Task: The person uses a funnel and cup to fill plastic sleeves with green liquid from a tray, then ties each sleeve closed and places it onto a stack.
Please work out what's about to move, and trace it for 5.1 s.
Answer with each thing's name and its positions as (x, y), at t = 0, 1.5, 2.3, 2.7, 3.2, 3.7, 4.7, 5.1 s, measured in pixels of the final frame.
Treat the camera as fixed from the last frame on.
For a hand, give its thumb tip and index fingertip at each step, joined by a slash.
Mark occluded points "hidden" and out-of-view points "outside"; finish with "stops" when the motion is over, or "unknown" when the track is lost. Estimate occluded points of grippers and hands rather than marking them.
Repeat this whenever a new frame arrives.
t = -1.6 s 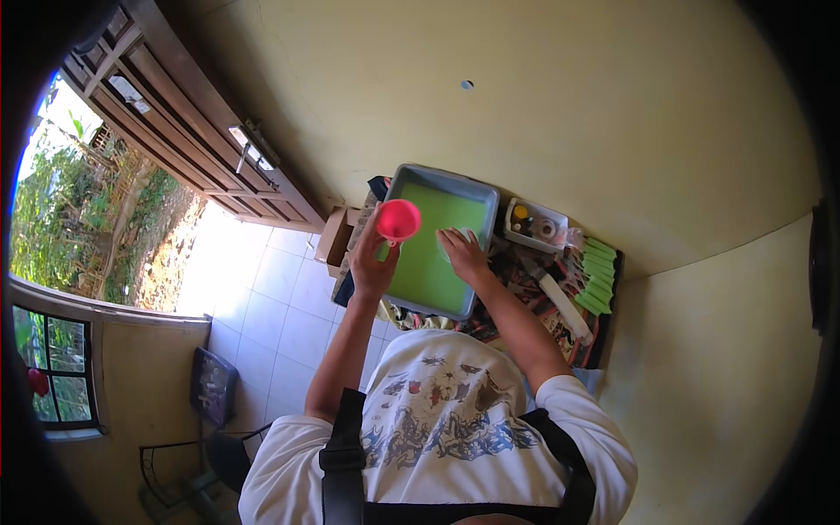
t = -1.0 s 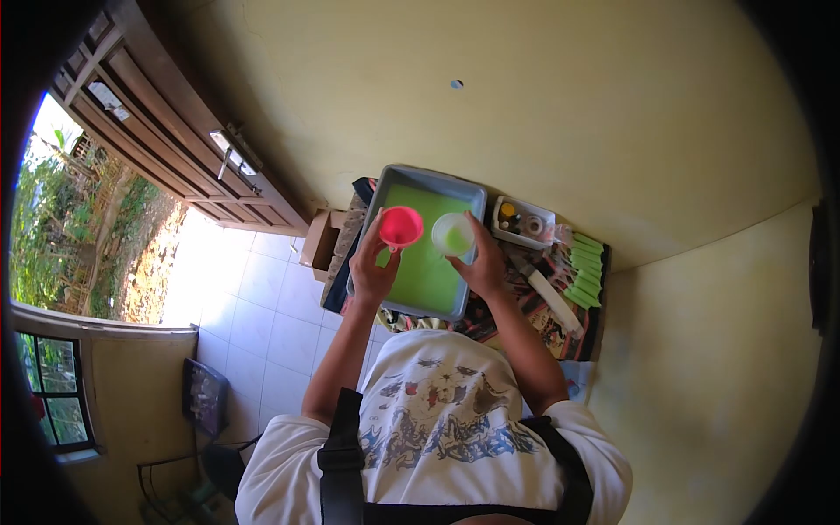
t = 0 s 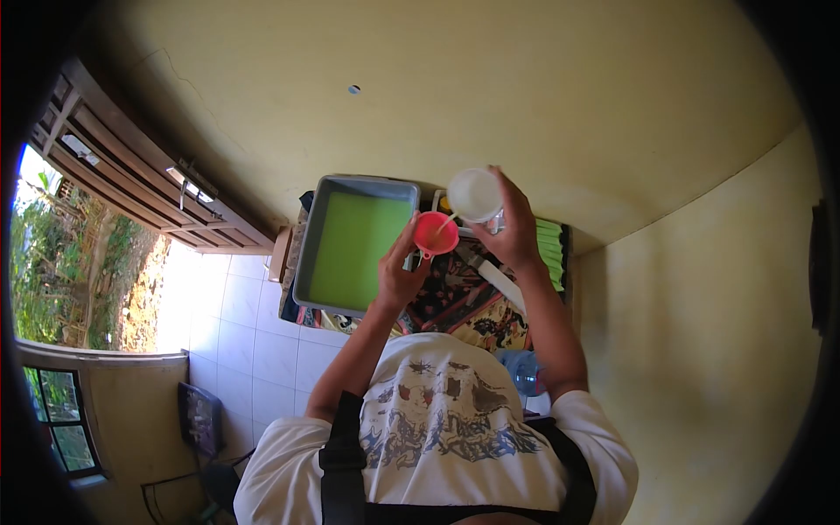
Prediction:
pink plastic funnel: (434, 234) (468, 243) (459, 251) stops
translucent plastic cup: (475, 196) (455, 250) hidden hidden hidden hidden hidden hidden
plastic ice pop sleeve: hidden (432, 270) (447, 274) (463, 280) (484, 288) (519, 292) (518, 289) (511, 302)
left hand: (427, 254)/(416, 214) (435, 259)/(414, 221) (443, 274)/(445, 248) (468, 289)/(473, 276) (499, 297)/(500, 288) (511, 297)/(513, 287) (510, 297)/(505, 295) (516, 292)/(512, 286)
right hand: (468, 220)/(495, 169) (461, 252)/(485, 221) (453, 264)/(452, 253) (466, 278)/(467, 271) (504, 284)/(498, 287) (541, 283)/(535, 281) (528, 276)/(526, 268) (517, 278)/(511, 273)

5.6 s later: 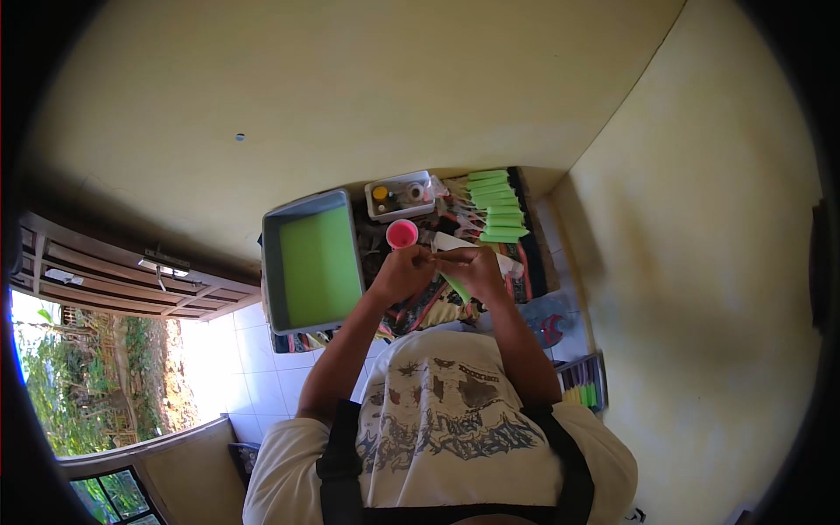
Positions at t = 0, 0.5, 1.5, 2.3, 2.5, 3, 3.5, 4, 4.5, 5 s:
plastic ice pop sleeve: (457, 287) (453, 267) (422, 266) (420, 243) (411, 269) (424, 260) (456, 261) (485, 235) (498, 240) (498, 242)
left hand: (431, 262)/(427, 261) (452, 246)/(448, 240) (414, 254)/(413, 249) (415, 250)/(420, 254) (410, 250)/(415, 255) (411, 252)/(409, 249) (449, 248)/(446, 244) (467, 223)/(468, 227) (479, 235)/(480, 236) (484, 243)/(484, 234)
right hand: (436, 265)/(437, 254) (458, 250)/(459, 243) (427, 257)/(429, 252) (423, 257)/(420, 251) (421, 253)/(419, 250) (425, 245)/(420, 247) (454, 236)/(454, 233) (487, 242)/(489, 219) (511, 221)/(507, 219) (514, 235)/(509, 224)

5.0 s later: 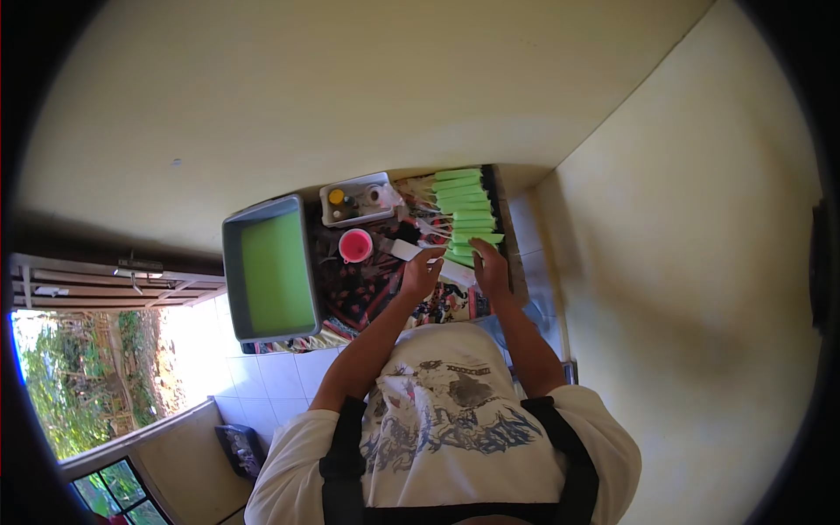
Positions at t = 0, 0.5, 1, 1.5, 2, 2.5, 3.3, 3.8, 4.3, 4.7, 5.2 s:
pink plastic funnel: (356, 245) (356, 245) (356, 245) (356, 245) (356, 245) (356, 245) (355, 238) (313, 266) (300, 272) (283, 277) (270, 289)
plastic ice pop sleeve: hidden hidden (367, 267) (338, 298) (316, 298) (322, 308) (318, 298) (311, 298) (314, 295) hidden hidden
left hand: (440, 261)/(441, 250) (356, 282)/(358, 270) (330, 284)/(334, 277) (319, 276)/(330, 263) (314, 286)/(316, 272) (320, 296)/(318, 292) (318, 293)/(314, 290) (313, 291)/(309, 287) (314, 297)/(310, 286) (298, 296)/(255, 277) (276, 305)/(242, 297)
right hand: (476, 253)/(471, 241) (392, 262)/(393, 249) (379, 249)/(385, 247) (343, 314)/(346, 308) (333, 313)/(334, 298) (344, 279)/(350, 264) (348, 259)/(350, 250) (311, 293)/(311, 282) (297, 300)/(294, 292) (277, 304)/(277, 297) (283, 299)/(277, 273)

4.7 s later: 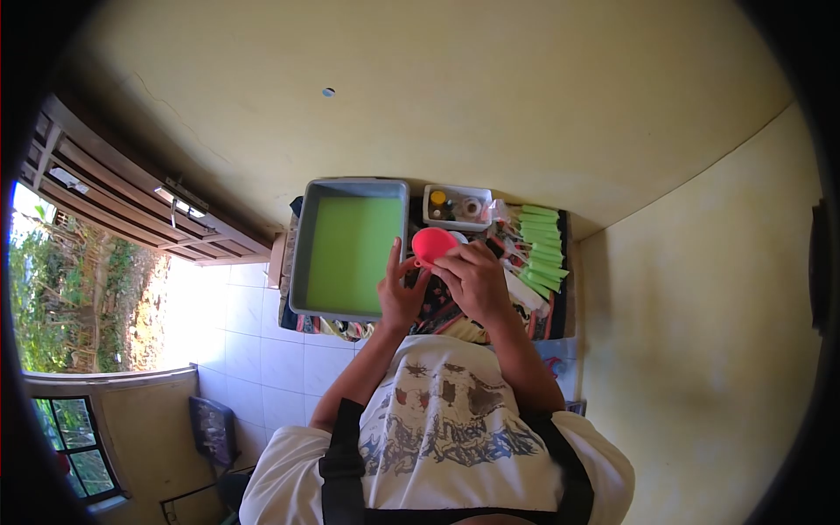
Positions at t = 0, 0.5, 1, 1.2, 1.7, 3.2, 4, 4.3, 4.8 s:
pink plastic funnel: (434, 247) (389, 258) (324, 266) (291, 261) (281, 257) (468, 244) (477, 237) (468, 229) (458, 224)
translucent plastic cup: (458, 239) (458, 239) (443, 243) (389, 240) (356, 248) (512, 236) (521, 223) (511, 213) (494, 205)
plastic ice pop sleeve: hidden hidden hidden (323, 278) (297, 275) hidden (478, 271) (466, 268) (453, 262)
left hand: (429, 271)/(396, 239) (395, 275)/(371, 255) (340, 280)/(301, 265) (307, 275)/(267, 260) (293, 272)/(258, 253) (467, 265)/(453, 225) (476, 255)/(461, 215) (467, 249)/(451, 209) (455, 245)/(441, 204)
right hand: (436, 269)/(438, 261) (426, 268)/(432, 240) (436, 254)/(465, 230) (397, 257)/(409, 224) (371, 250)/(358, 237) (515, 247)/(518, 199) (520, 234)/(516, 186) (511, 228)/(505, 179) (500, 223)/(493, 172)

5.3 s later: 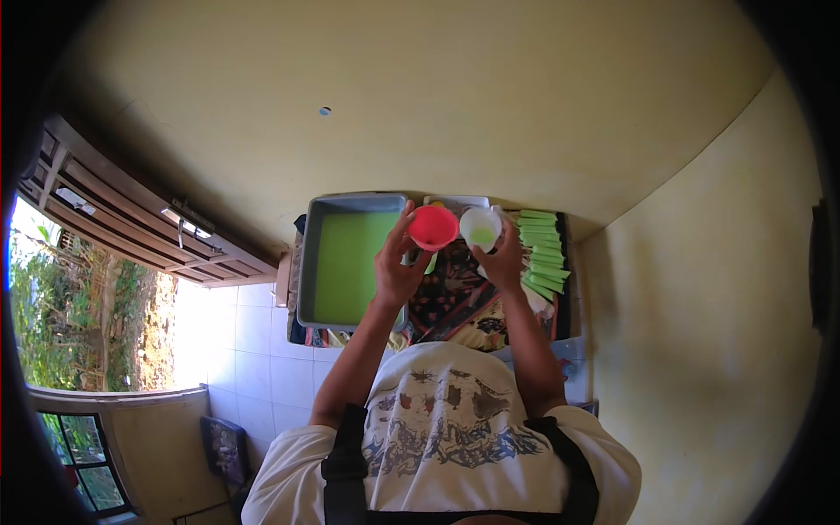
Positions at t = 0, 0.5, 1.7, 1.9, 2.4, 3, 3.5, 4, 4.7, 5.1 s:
pink plastic funnel: (432, 227) (416, 238) (462, 259) stops
translucent plastic cup: (480, 228) (463, 261) hidden hidden hidden hidden hidden hidden hidden hidden
plastic ice pop sleeve: (430, 264) (423, 271) (433, 278) (440, 279) (436, 274) (444, 287) (476, 299) (514, 288) (533, 295) (514, 283)
left hand: (431, 249)/(413, 211) (419, 259)/(381, 219) (433, 266)/(413, 235) (438, 266)/(424, 237) (439, 279)/(442, 255) (443, 287)/(450, 278) (472, 283)/(467, 272) (493, 268)/(499, 274) (540, 280)/(534, 283) (511, 280)/(509, 288)
right hand: (471, 244)/(497, 215) (456, 275)/(476, 252) (454, 271)/(473, 234) (448, 276)/(461, 244) (442, 266)/(440, 258) (449, 277)/(442, 280) (486, 269)/(482, 271) (531, 300)/(526, 298) (526, 274)/(521, 268) (517, 284)/(515, 281)

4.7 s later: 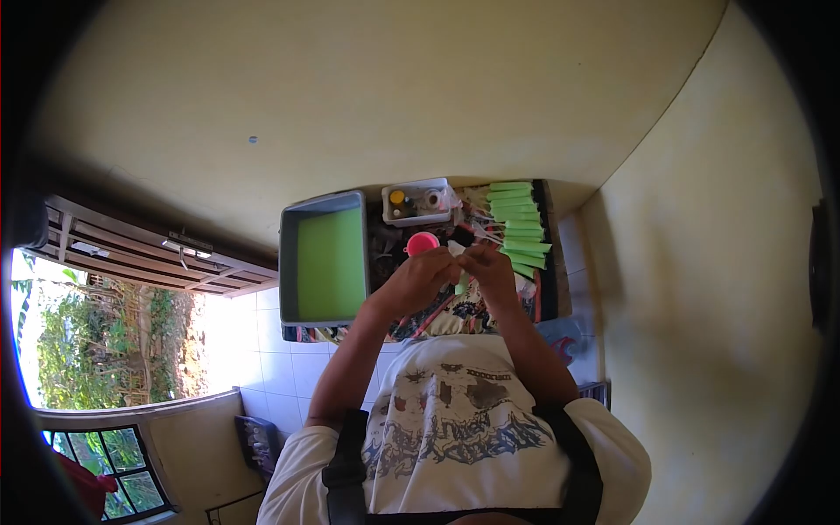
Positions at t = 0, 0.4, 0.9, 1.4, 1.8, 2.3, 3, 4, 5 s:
plastic ice pop sleeve: (461, 283) (438, 272) (417, 293) (394, 300) (413, 296) (403, 288) (380, 286) (430, 245) (514, 242)
left hand: (454, 269)/(451, 272) (433, 270)/(435, 278) (408, 266)/(405, 259) (392, 273)/(389, 262) (400, 267)/(395, 257) (389, 271)/(384, 264) (372, 268)/(369, 263) (425, 257)/(421, 251) (488, 246)/(489, 242)
right hand: (457, 261)/(456, 254) (439, 274)/(442, 270) (421, 267)/(426, 263) (399, 272)/(403, 262) (409, 268)/(410, 259) (402, 271)/(402, 261) (384, 276)/(383, 267) (434, 231)/(435, 226) (519, 243)/(516, 229)

